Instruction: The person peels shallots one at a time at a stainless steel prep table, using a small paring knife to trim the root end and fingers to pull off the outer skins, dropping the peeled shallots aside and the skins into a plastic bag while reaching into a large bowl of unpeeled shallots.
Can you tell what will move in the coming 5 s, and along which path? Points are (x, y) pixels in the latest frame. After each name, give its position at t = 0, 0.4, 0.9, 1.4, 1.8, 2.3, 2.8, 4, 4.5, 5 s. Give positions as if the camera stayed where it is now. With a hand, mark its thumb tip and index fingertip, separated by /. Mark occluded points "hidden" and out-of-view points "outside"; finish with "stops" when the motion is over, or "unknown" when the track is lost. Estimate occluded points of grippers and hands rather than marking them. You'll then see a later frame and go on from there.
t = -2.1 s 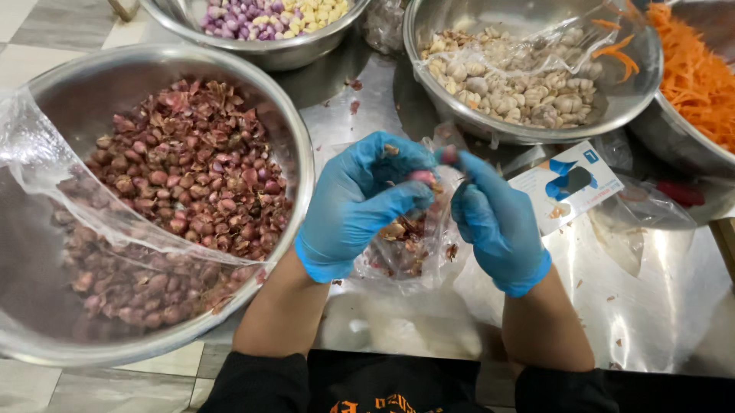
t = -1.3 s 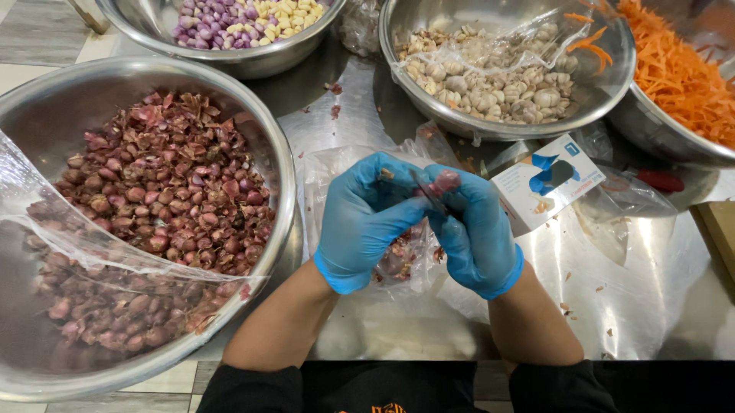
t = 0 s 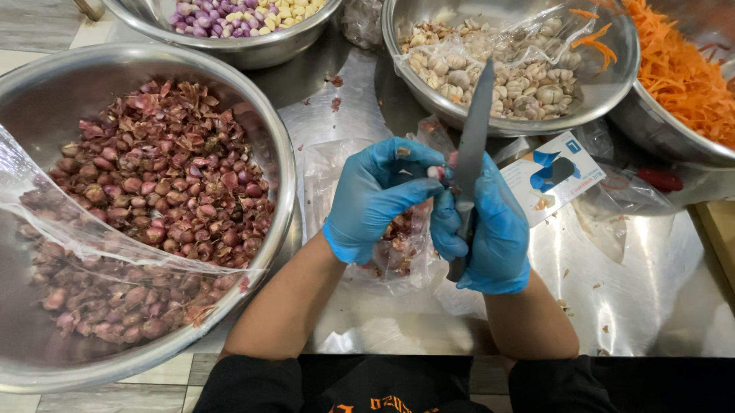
paring knife: (470, 161) (449, 160) (419, 164) (459, 156) (433, 155) (424, 158) (429, 163) (437, 153) (437, 167) (441, 166)
small purple shallot: (435, 173) (426, 169) (421, 163) (417, 157) (420, 156) (421, 153) (422, 150) (416, 155) (422, 157) (422, 162)
left hand: (434, 183)/(435, 158) (424, 179)/(420, 158) (418, 176)/(413, 156) (414, 162)/(416, 139) (415, 161)/(410, 141) (419, 168)/(404, 151) (418, 165)/(404, 152) (413, 159)/(418, 136) (419, 165)/(417, 139) (416, 170)/(417, 144)
right hand: (489, 181)/(457, 156) (461, 198)/(463, 142) (443, 200)/(435, 158) (467, 178)/(456, 139) (446, 192)/(446, 133) (440, 195)/(439, 139) (449, 197)/(447, 141) (453, 189)/(444, 143) (451, 197)/(442, 144) (451, 194)/(442, 150)

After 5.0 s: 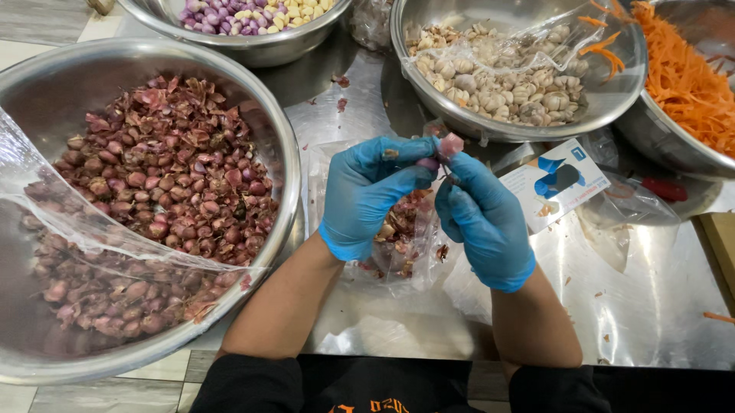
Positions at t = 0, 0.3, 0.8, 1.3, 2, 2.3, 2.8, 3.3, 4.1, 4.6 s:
paring knife: (446, 170) (453, 163) (425, 172) (452, 157) (438, 170) (459, 159) (447, 155) (452, 157) (499, 137) (422, 214)
small purple shallot: (427, 165) (421, 161) (424, 159) (428, 157) (422, 160) (419, 149) (419, 144) (405, 136) hidden hidden
left hand: (420, 173)/(423, 147) (421, 169)/(424, 138) (418, 175)/(418, 151) (422, 164)/(425, 137) (425, 172)/(421, 136) (414, 156)/(410, 120) (413, 157)/(405, 107) (397, 142)/(402, 124) outside unknown
right hand: (455, 198)/(448, 153) (463, 202)/(465, 142) (447, 207)/(443, 161) (466, 192)/(462, 137) (446, 203)/(444, 152) (467, 186)/(465, 135) (453, 192)/(460, 137) (465, 195)/(492, 126) (493, 179)/(515, 117) (451, 238)/(439, 176)

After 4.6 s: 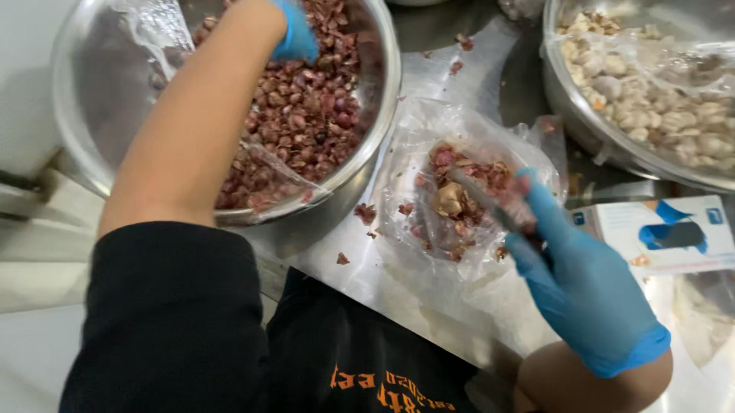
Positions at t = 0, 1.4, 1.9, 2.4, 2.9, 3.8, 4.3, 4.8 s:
paring knife: (496, 210) (473, 214) (568, 178) (543, 190) (559, 210) (565, 210) (602, 170) (585, 180)
reddish shallot: hidden (315, 70) (549, 160) (531, 176) (547, 184) (545, 210) (550, 182) (530, 182)
right hand: (517, 246)/(533, 177) (491, 240)/(502, 185) (557, 222)/(601, 152) (548, 218)/(573, 176) (555, 233)/(576, 187) (555, 231)/(553, 206) (609, 200)/(570, 174) (599, 199)/(554, 188)

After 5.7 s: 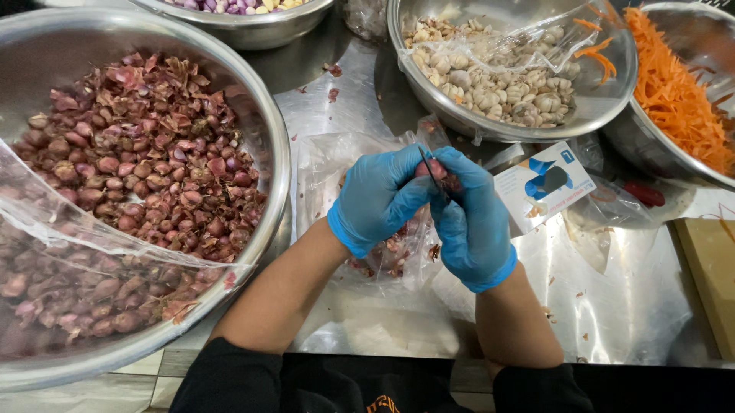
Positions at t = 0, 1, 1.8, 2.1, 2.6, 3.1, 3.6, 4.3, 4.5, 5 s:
paring knife: (436, 181) (458, 164) (483, 159) (461, 167) (441, 166) (484, 195) (433, 203) (438, 188) (442, 181) (466, 159)
reddish shallot: (430, 171) (433, 188) (429, 174) (427, 176) (429, 185) (427, 184) (425, 182) (423, 189) (427, 197) (436, 182)
left hand: (434, 178)/(435, 173) (438, 200)/(441, 182) (428, 182)/(440, 161) (426, 186)/(431, 158) (425, 183)/(438, 159) (446, 184)/(452, 181) (431, 191)/(435, 176) (436, 193)/(428, 182) (437, 199)/(429, 184) (434, 183)/(436, 174)
right hand: (446, 204)/(448, 156) (466, 197)/(451, 191) (502, 171)/(472, 157) (471, 205)/(477, 137) (456, 189)/(450, 135) (453, 191)/(460, 173) (458, 216)/(451, 167) (449, 222)/(435, 183) (453, 217)/(439, 188) (481, 187)/(459, 185)

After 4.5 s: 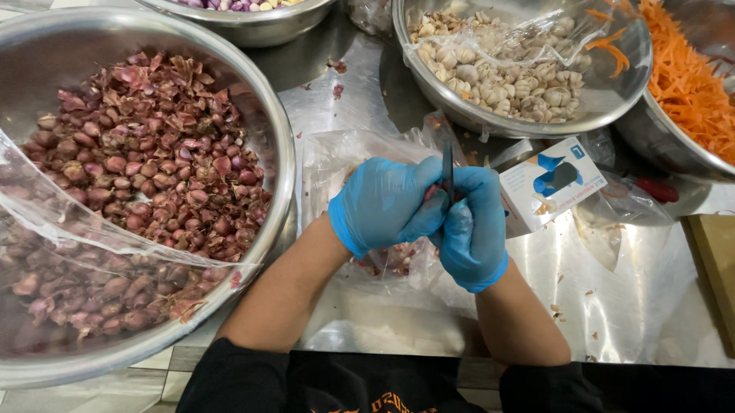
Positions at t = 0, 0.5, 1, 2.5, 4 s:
paring knife: (448, 178) (473, 156) (472, 163) (431, 156) (448, 167)
reddish shallot: (433, 194) (442, 179) (436, 181) (426, 171) (429, 151)
left hand: (443, 197)/(435, 181) (440, 180)/(442, 171) (435, 189)/(443, 179) (429, 177)/(437, 179) (426, 155)/(448, 153)
right hand: (459, 214)/(446, 185) (489, 184)/(465, 182) (493, 177)/(466, 179) (444, 182)/(451, 128) (461, 192)/(480, 122)

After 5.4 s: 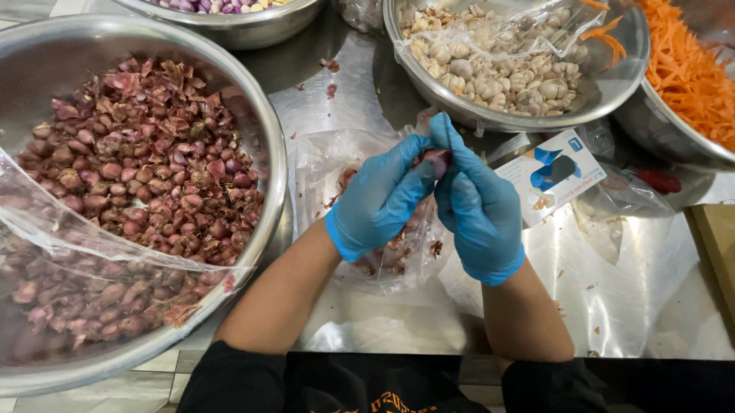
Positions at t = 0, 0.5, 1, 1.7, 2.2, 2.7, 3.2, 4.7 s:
paring knife: (449, 155) (464, 147) (430, 170) (424, 154) (458, 140) (466, 152) (451, 170) (451, 155)
reddish shallot: (434, 163) (444, 161) (426, 148) (426, 150) (426, 152) (435, 153) (437, 172) (428, 160)
left hand: (433, 169)/(445, 165) (438, 168)/(445, 164) (423, 153)/(429, 152) (427, 171)/(436, 169) (425, 154)/(436, 145) (434, 160)/(446, 147) (441, 182)/(453, 163) (436, 179)/(435, 156)
right hand: (456, 178)/(445, 130) (469, 178)/(450, 138) (450, 187)/(467, 115) (440, 178)/(439, 127) (466, 177)/(449, 141) (464, 185)/(476, 115) (462, 198)/(453, 146) (470, 196)/(452, 151)

